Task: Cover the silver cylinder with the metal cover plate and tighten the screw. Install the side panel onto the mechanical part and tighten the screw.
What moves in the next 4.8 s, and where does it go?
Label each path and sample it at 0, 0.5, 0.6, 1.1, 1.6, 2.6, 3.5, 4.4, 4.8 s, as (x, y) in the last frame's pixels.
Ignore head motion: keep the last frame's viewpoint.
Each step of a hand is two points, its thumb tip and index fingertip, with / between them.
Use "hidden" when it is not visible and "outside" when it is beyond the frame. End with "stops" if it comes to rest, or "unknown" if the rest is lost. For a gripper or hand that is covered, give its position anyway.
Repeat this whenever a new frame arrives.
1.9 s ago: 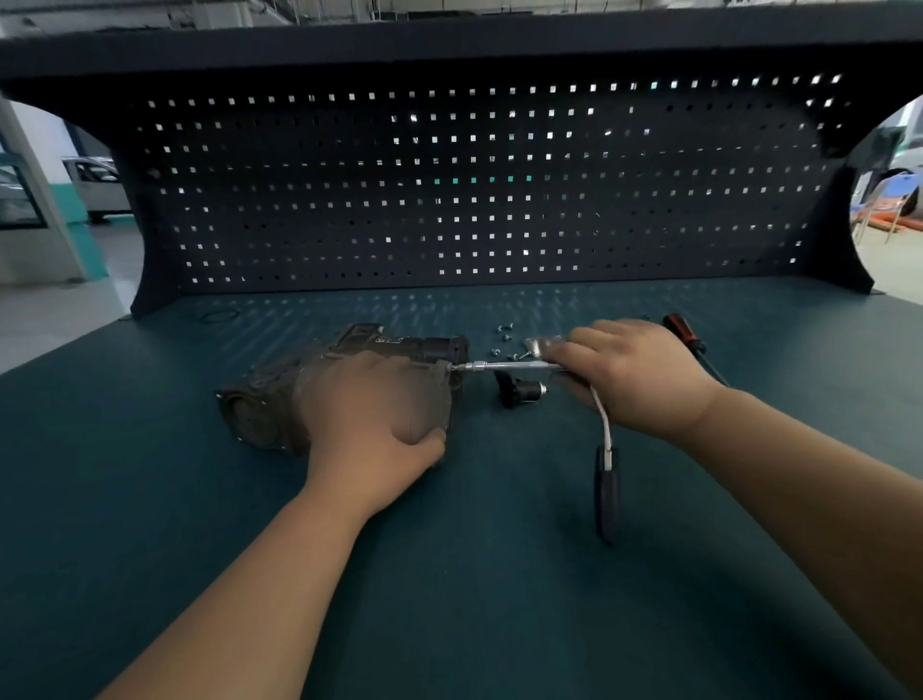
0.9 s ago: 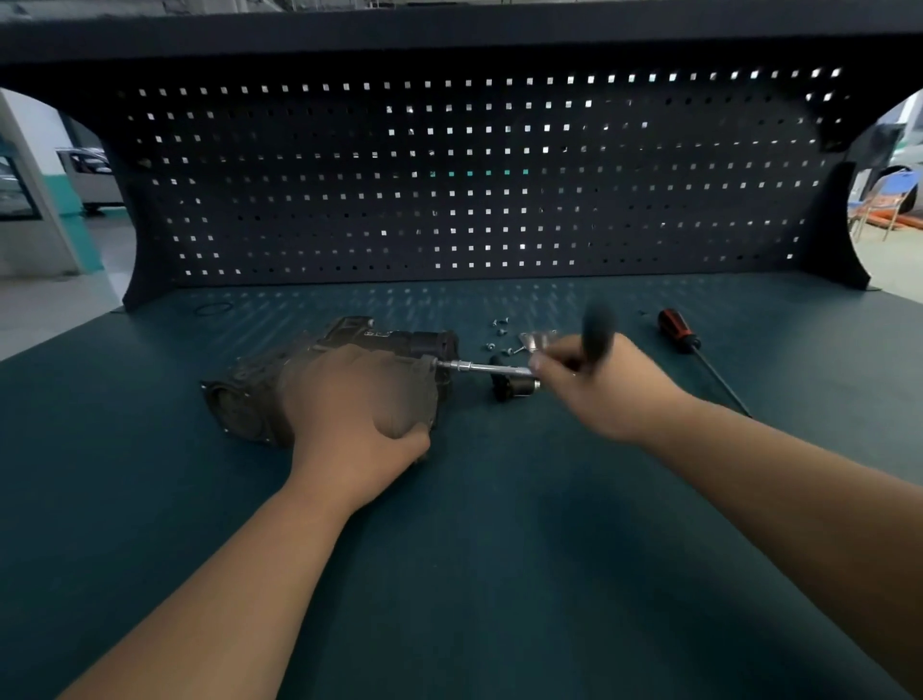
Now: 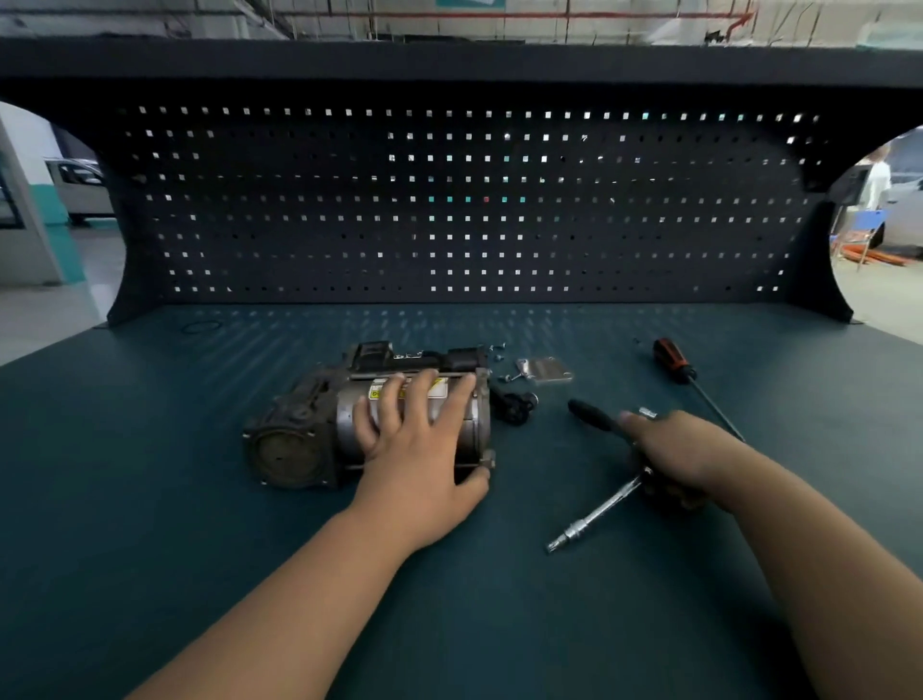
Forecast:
silver cylinder compressor unit: (368, 419) (395, 404) (393, 402) (391, 397) (373, 399) (389, 392) (416, 403) (341, 386) (342, 381)
square metal cover plate: (545, 369) (545, 369) (545, 369) (538, 375) (445, 346) (285, 452) (338, 447) (268, 420) (265, 410)
left hand: (489, 461)/(466, 365) (514, 430)/(493, 349) (513, 421)/(490, 343) (509, 415)/(487, 341) (434, 371)/(423, 341) (289, 390)/(302, 399) (348, 463)/(318, 428) (273, 439)/(239, 401) (277, 432)/(244, 393)
right hand: (615, 413)/(634, 470) (585, 367)/(609, 360) (539, 366)/(563, 340) (548, 393)/(577, 388) (511, 308)/(508, 327) (374, 437)/(364, 439) (515, 304)/(513, 321) (502, 342)/(506, 345) (514, 301)/(514, 308)

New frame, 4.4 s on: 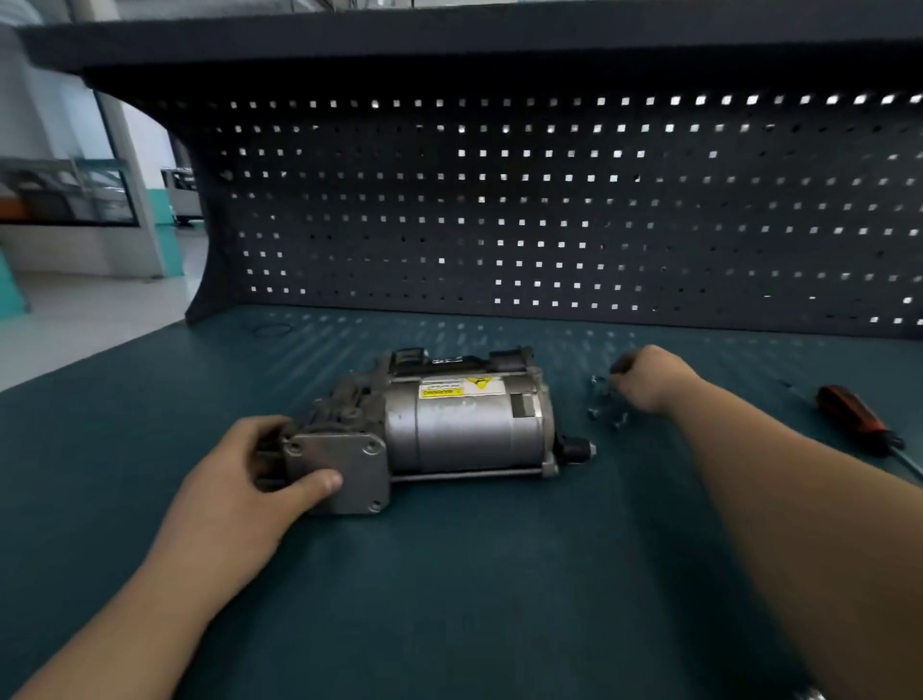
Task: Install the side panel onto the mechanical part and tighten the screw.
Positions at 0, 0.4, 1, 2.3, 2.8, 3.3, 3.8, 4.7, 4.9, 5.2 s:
silver cylinder compressor unit: (425, 424) (428, 419) (428, 420) (428, 419) (461, 431) (478, 435) (485, 441) (479, 434) stops
square metal cover plate: (337, 473) (340, 464) (341, 464) (342, 473) (395, 511) (441, 530) (445, 532) (434, 529) stops
small screw: (613, 374) hidden hidden hidden hidden hidden hidden (468, 488) (482, 479) (476, 472)
left hand: (340, 485)/(304, 435) (345, 477)/(310, 425) (344, 476)/(312, 423) (355, 473)/(312, 421) (410, 510)/(361, 475) (443, 513)/(374, 475) stops
right hand: (614, 375)/(616, 378) (631, 324)/(633, 334) (602, 372)/(611, 380) (595, 401)/(599, 402) (661, 423)/(672, 447) (572, 494)/(568, 490) (553, 512)/(533, 523) (461, 487)/(474, 501) (479, 478)/(488, 493) (470, 471)/(482, 483)

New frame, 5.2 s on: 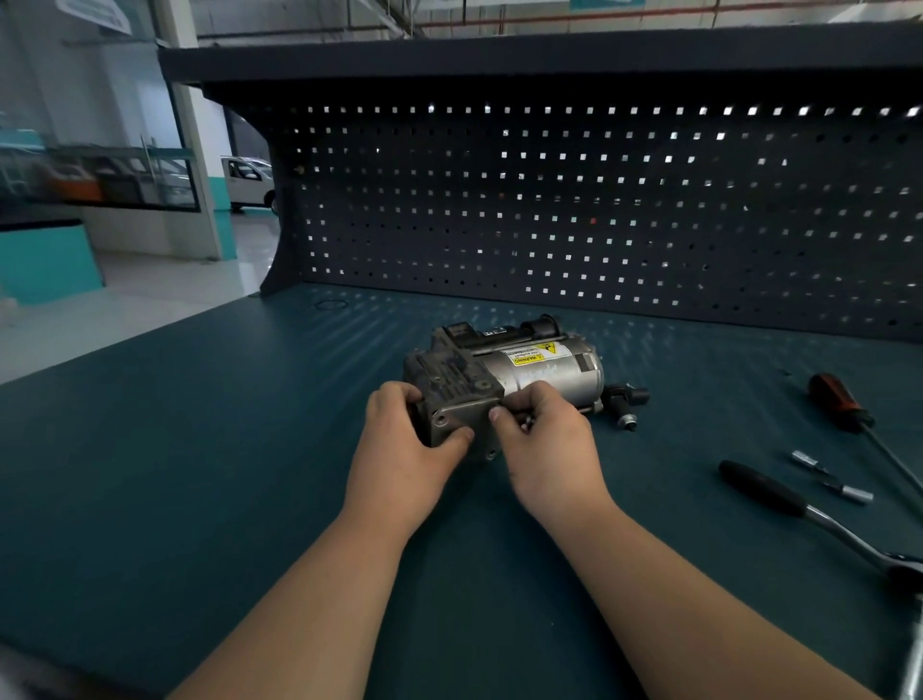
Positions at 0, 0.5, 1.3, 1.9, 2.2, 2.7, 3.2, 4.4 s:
square metal cover plate: (466, 430) (468, 427) (463, 427) (478, 435) (485, 438) (484, 438) (483, 438) (526, 456)
small screw: (498, 404) (500, 403) (493, 400) (508, 407) (517, 408) (513, 407) (516, 406) (555, 418)
left hand: (472, 428)/(424, 395) (470, 427)/(427, 398) (466, 425)/(430, 399) (484, 439)/(440, 420) (479, 441)/(441, 423) (477, 434)/(442, 426) (476, 451)/(441, 422) (511, 479)/(478, 438)
right hand: (494, 404)/(501, 412) (496, 403)/(504, 408) (487, 400)/(505, 418) (504, 403)/(516, 425) (513, 412)/(522, 415) (509, 407)/(527, 430) (524, 385)/(521, 442) (560, 437)/(570, 469)

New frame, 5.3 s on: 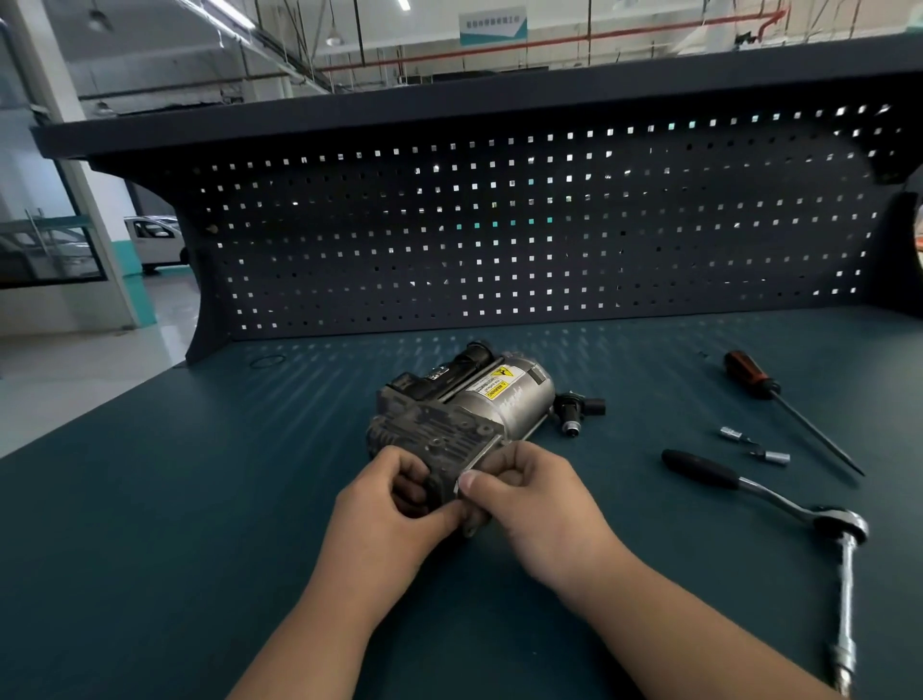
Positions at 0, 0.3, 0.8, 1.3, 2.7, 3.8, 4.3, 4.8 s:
square metal cover plate: (482, 465) (478, 464) (476, 465) (472, 475) (481, 485) (478, 470) stops
small screw: (463, 486) (460, 488) (456, 496) (473, 489) (529, 465) (468, 490) (464, 483) (460, 486)
right hand: (460, 477)/(473, 482) (459, 477)/(474, 481) (450, 493)/(480, 498) (474, 454)/(487, 511) (532, 473)/(519, 464) (459, 498)/(468, 502) (454, 490)/(461, 501) (452, 491)/(462, 497)

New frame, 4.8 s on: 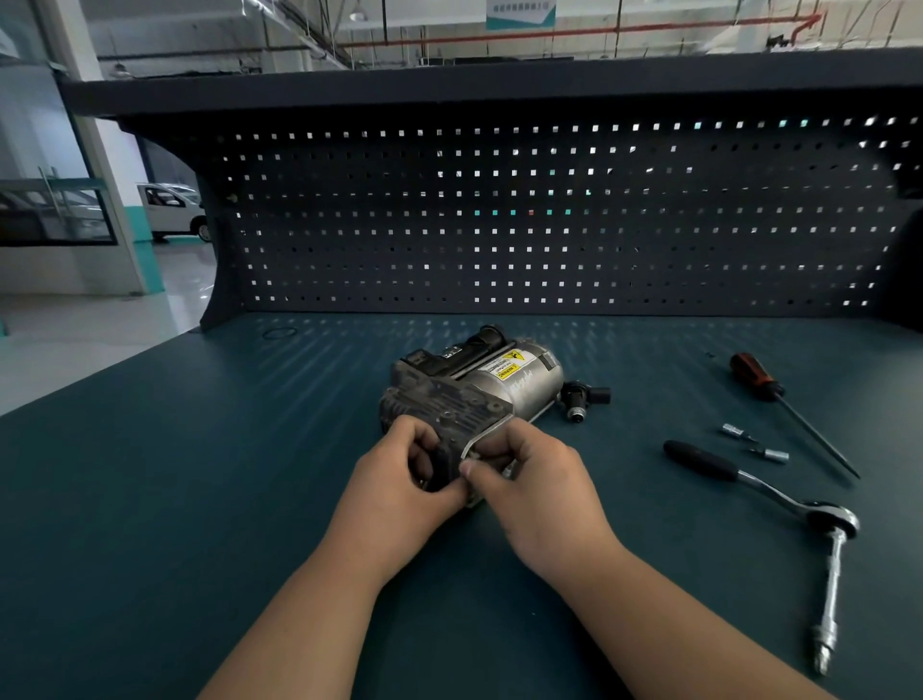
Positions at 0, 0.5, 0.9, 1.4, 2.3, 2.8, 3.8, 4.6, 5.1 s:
square metal cover plate: (486, 440) (492, 433) (489, 436) (488, 437) (490, 438) (490, 435) (490, 459) stops
small screw: hidden hidden hidden hidden hidden hidden (556, 473) (547, 445) (512, 469)
right hand: (462, 462)/(472, 467) (473, 430)/(489, 481) (462, 453)/(482, 468) (463, 453)/(478, 468) (467, 451)/(477, 472) (467, 439)/(477, 475) (549, 466)/(537, 453) (540, 415)/(548, 442) (509, 465)/(521, 463)

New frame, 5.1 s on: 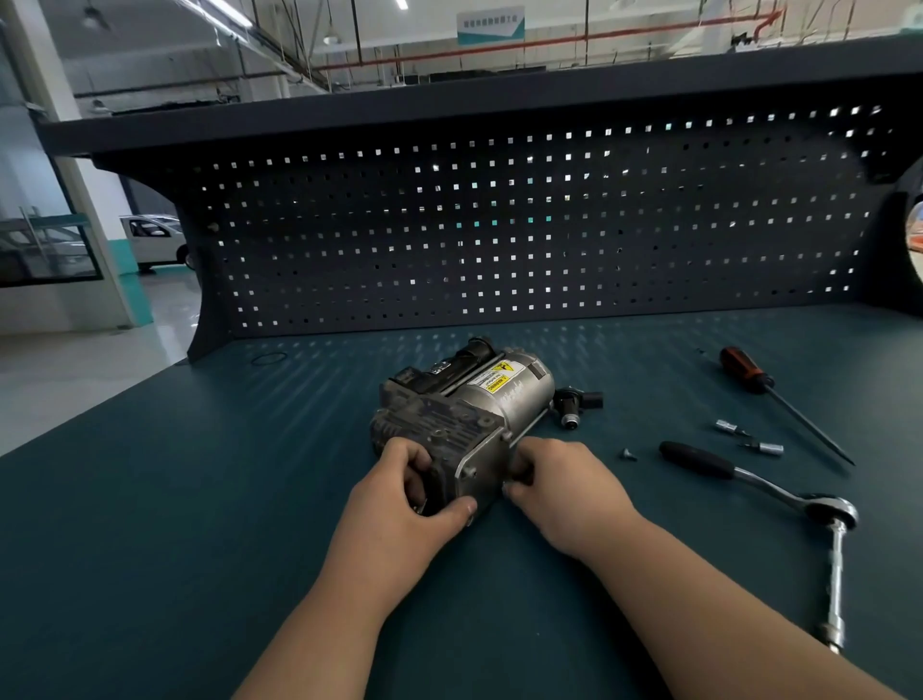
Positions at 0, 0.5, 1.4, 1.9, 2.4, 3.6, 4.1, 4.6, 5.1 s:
small screw: (627, 455) (627, 455) (627, 455) (627, 455) (627, 455) (627, 455) (565, 483) (491, 516) (479, 514)
left hand: (475, 510)/(432, 473) (477, 510)/(431, 473) (478, 508)/(430, 473) (479, 511)/(429, 472) (479, 514)/(431, 474) (477, 511)/(429, 472) (475, 512)/(428, 473) (456, 496)/(431, 473) (460, 506)/(431, 471)
right hand: (504, 479)/(516, 477) (501, 482)/(510, 481) (501, 473)/(509, 474) (502, 465)/(514, 480) (502, 471)/(518, 488) (500, 469)/(514, 487) (616, 458)/(602, 447) (493, 518)/(490, 503) (477, 513)/(474, 504)

